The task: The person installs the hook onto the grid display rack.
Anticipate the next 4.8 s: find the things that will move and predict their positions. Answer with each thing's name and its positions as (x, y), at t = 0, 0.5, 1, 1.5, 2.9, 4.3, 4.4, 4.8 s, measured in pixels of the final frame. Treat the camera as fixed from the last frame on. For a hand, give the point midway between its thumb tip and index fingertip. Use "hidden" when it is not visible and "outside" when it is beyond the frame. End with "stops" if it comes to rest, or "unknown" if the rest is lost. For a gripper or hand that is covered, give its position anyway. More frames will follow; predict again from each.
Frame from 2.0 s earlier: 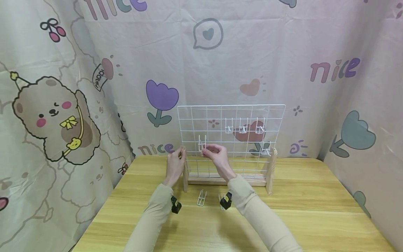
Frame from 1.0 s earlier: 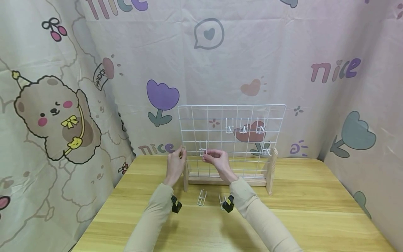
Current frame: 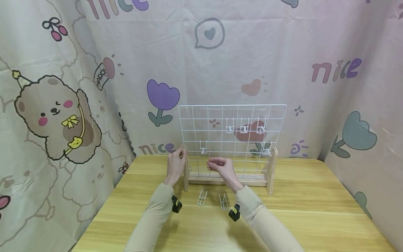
white wire hook: (224, 202) (224, 202) (224, 202) (224, 202) (241, 201) stops
right hand: (204, 164) (209, 173) (221, 183) (221, 193) (238, 201) (241, 209) stops

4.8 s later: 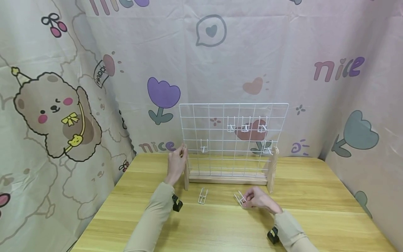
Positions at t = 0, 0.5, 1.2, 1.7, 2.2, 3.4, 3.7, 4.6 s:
white wire hook: (241, 200) (240, 199) (242, 196) (244, 186) (247, 178) (251, 164) stops
right hand: (241, 208) (241, 208) (240, 203) (241, 193) (243, 185) (247, 168) stops

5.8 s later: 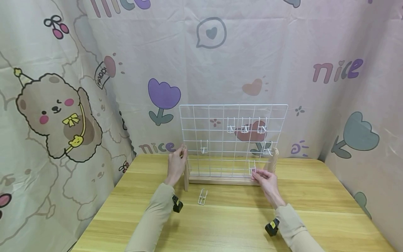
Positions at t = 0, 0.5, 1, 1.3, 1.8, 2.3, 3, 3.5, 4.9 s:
white wire hook: (203, 197) (203, 197) (203, 197) (203, 197) (203, 197) (203, 197) (213, 200) (232, 202) (231, 201)
right hand: (250, 173) (250, 175) (251, 180) (247, 182) (225, 189) (200, 193) (207, 197) (227, 199) (231, 206)

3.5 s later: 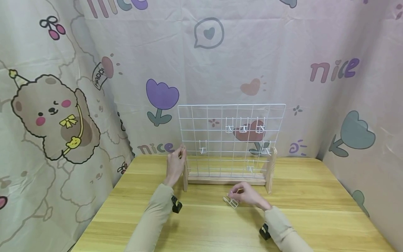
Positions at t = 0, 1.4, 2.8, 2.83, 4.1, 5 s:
white wire hook: (231, 202) (230, 201) (230, 203) (230, 203) (226, 191) (223, 182)
right hand: (226, 199) (230, 206) (231, 208) (231, 208) (224, 197) (220, 186)

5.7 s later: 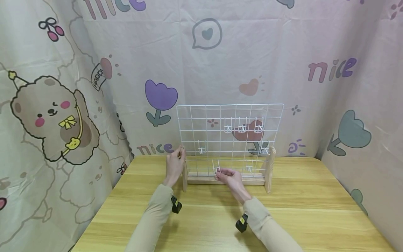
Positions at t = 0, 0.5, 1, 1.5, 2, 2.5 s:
right hand: (213, 174) (212, 169) (212, 172) (213, 175) (215, 177) (217, 183)

